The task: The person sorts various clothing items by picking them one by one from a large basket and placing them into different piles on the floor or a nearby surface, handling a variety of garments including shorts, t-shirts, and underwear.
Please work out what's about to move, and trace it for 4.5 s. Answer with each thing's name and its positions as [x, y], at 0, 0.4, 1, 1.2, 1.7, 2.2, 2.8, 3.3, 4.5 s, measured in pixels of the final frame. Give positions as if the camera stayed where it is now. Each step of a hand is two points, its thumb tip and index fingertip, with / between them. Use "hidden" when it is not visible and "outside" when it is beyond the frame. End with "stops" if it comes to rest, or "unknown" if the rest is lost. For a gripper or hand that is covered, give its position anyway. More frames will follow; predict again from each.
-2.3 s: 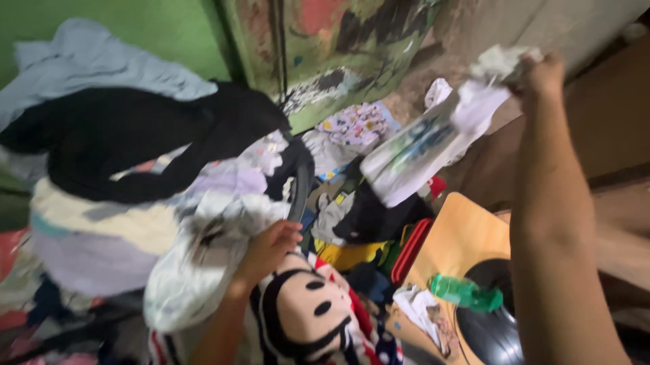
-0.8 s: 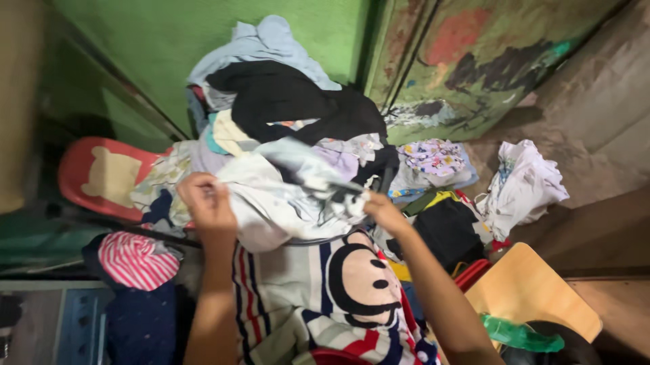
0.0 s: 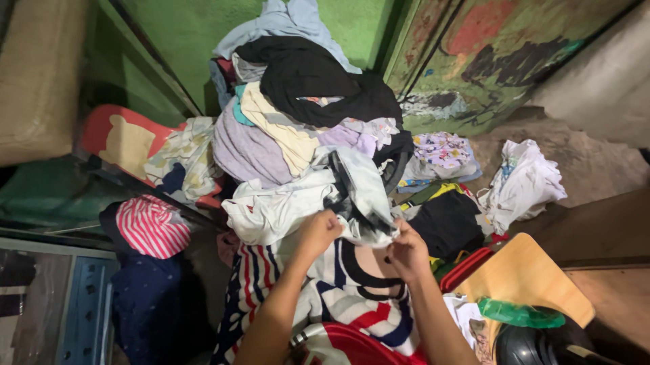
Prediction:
white shorts with red and black print: [320, 201] [329, 227] [329, 218] [338, 218] [350, 220] [360, 216] [340, 213] [367, 209] [312, 203]
left hand: [346, 224]/[336, 222] [309, 209]/[303, 195] [337, 234]/[330, 214] [331, 248]/[334, 206] [336, 234]/[339, 206] [333, 225]/[336, 208] [359, 196]/[366, 191] [269, 193]/[270, 183] [289, 247]/[276, 254]
right hand: [398, 239]/[393, 225] [432, 274]/[420, 263] [343, 232]/[338, 205] [373, 223]/[365, 210] [403, 202]/[394, 192] [417, 200]/[405, 189] [363, 201]/[350, 191] [486, 163]/[487, 158] [344, 225]/[350, 195]

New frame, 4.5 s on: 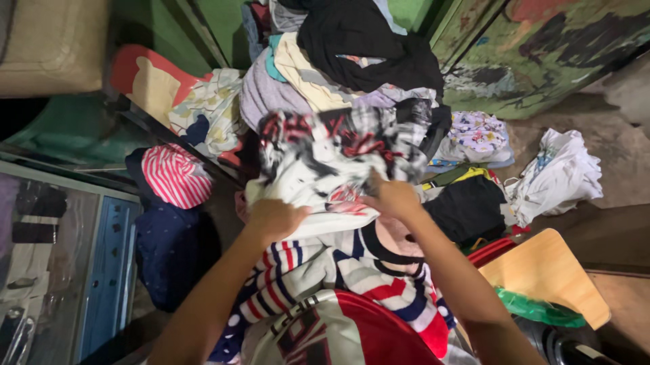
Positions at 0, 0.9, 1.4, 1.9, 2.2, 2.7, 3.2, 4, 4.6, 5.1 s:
white shorts with red and black print: [335, 172] [335, 195] [335, 191] [331, 190] [331, 190] [329, 194] [312, 200] [627, 226] outside [601, 173]
left hand: [307, 214]/[293, 219] [275, 138]/[269, 140] [298, 185]/[294, 188] [314, 197]/[318, 204] [292, 178]/[296, 185] [338, 217]/[334, 202] [198, 199]/[211, 200] [534, 162]/[597, 132] [531, 167]/[554, 142] [451, 185]/[459, 178]
right hand: [365, 199]/[376, 169] [402, 251]/[399, 245] [321, 206]/[316, 202] [341, 167]/[338, 169] [309, 204]/[303, 202] [354, 191]/[361, 181] [372, 196]/[382, 187] [626, 186]/[644, 163] outside outside

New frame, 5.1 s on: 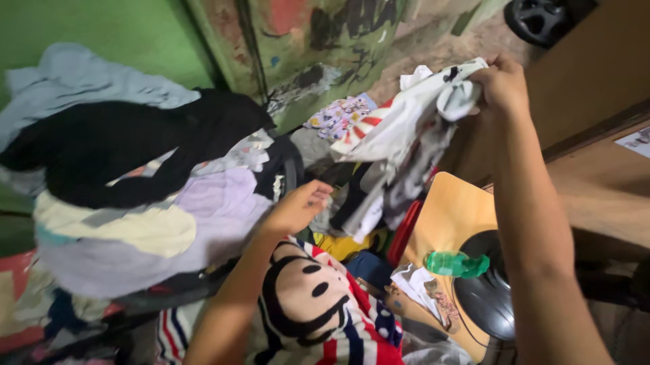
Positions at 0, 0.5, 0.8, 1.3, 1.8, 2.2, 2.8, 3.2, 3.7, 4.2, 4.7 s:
white shorts with red and black print: [406, 137] [520, 34] [448, 81] [407, 150] stops
black pants: [137, 140] [137, 140] [137, 140] [137, 140] [151, 134] [209, 193] [174, 224] [151, 231] [168, 240] [374, 125] [65, 269]
left hand: [325, 205]/[329, 193] [322, 195]/[325, 184] [283, 205]/[280, 192] [159, 228]/[157, 222] [176, 268]/[173, 265] [222, 246]/[221, 230] [176, 326]/[143, 320] [197, 300]/[152, 277] [219, 284]/[130, 237] [217, 174]/[178, 153] outside
right hand: [472, 72]/[477, 63] [564, 1]/outside [437, 111]/[435, 107] [295, 185]/[293, 186] [197, 195]/[199, 187] outside/[235, 364] [267, 240]/[256, 202] [246, 256]/[228, 203] [183, 221]/[162, 193] [413, 30]/outside [252, 126]/[250, 119]

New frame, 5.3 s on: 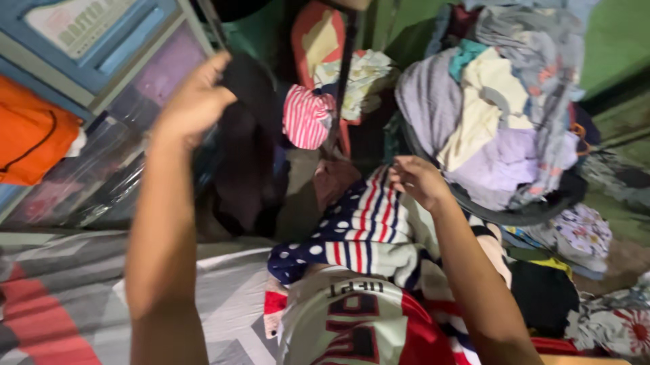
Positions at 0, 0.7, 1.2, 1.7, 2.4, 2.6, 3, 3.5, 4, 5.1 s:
black pants: [244, 142] [234, 131] [275, 172] stops
cream shirt with shark print: [485, 106] [485, 106] [490, 111] [531, 141] [503, 212] [471, 217] [458, 217] [481, 221] [476, 193] [579, 204]
left hand: [239, 93]/[245, 59] [195, 155]/[191, 143] [384, 165]/[388, 149] [465, 216]/[473, 188] [485, 242]/[487, 227] [465, 221]/[476, 200] [438, 179]/[450, 168] [470, 200]/[469, 200] [465, 167]/[475, 150] [519, 163]/[548, 143]
right hand: [406, 161]/[398, 160] [432, 168]/[428, 165] [473, 144]/[477, 144] [480, 208]/[475, 201] [464, 230]/[529, 213] [482, 212]/[489, 202] [493, 251]/[501, 242] [550, 228]/[558, 223] [492, 230]/[495, 220] outside

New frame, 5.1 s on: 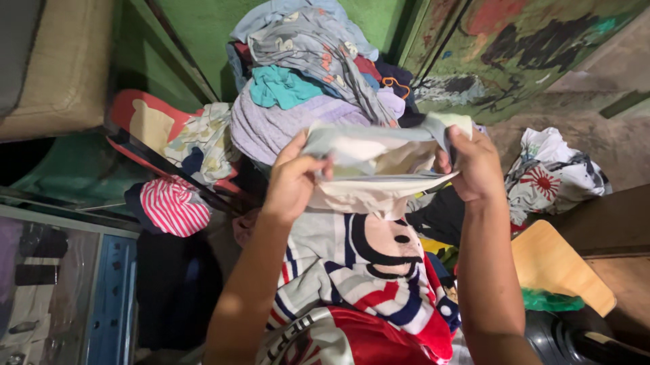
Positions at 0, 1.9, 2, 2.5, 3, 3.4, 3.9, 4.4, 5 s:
cream shirt with shark print: [378, 167] [484, 207] [529, 178] [583, 160] [544, 165] stops
gray pants with orange pattern: [315, 56] [315, 56] [315, 56] [315, 56] [315, 56] [300, 44] [309, 125] [328, 210] [133, 206]
left hand: [320, 163]/[329, 132] [410, 221]/[412, 213] [415, 219]/[418, 210] [416, 211]/[418, 202] [357, 163]/[356, 154] [323, 164]/[323, 157] [303, 182]/[305, 181] [307, 243]/[306, 236] [101, 238]/[52, 212]
right hand: [451, 129]/[443, 133] [614, 153]/[616, 151] outside [578, 187]/[583, 184] [417, 141]/[416, 138] [337, 130]/[341, 120] [318, 260]/[312, 252] [352, 170]/[366, 151] [290, 201]/[285, 189]

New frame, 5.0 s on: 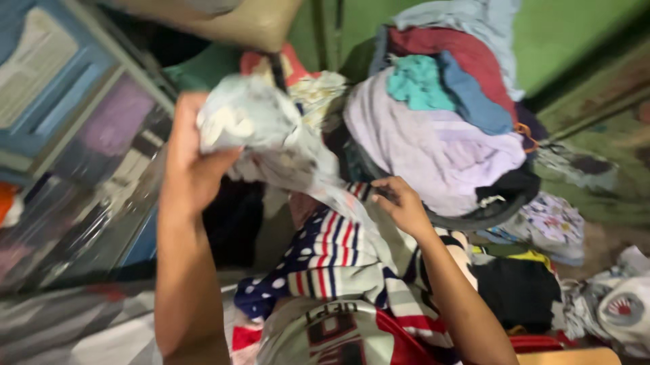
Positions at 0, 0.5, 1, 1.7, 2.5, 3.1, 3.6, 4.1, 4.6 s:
gray pants with orange pattern: [269, 137] [179, 194] [194, 173] [223, 196] stops
light blue garment: [472, 22] [472, 22] [472, 22] [472, 22] [459, 37] [441, 187] [425, 213] [394, 211] [411, 221]
left hand: [244, 152]/[228, 113] [170, 178]/[153, 161] [160, 169]/[148, 166] [297, 180]/[290, 166] [379, 171]/[380, 157] [406, 181]/[393, 162] [414, 197]/[401, 176] [331, 184]/[333, 186] [385, 193]/[385, 180]
right hand: [376, 198]/[377, 185] [346, 215]/[343, 211] [342, 215]/[340, 212] [453, 142]/[468, 131] [455, 46]/[461, 36] [386, 235]/[393, 224] [382, 265]/[386, 263] [433, 212]/[440, 206] [506, 240]/[508, 241]

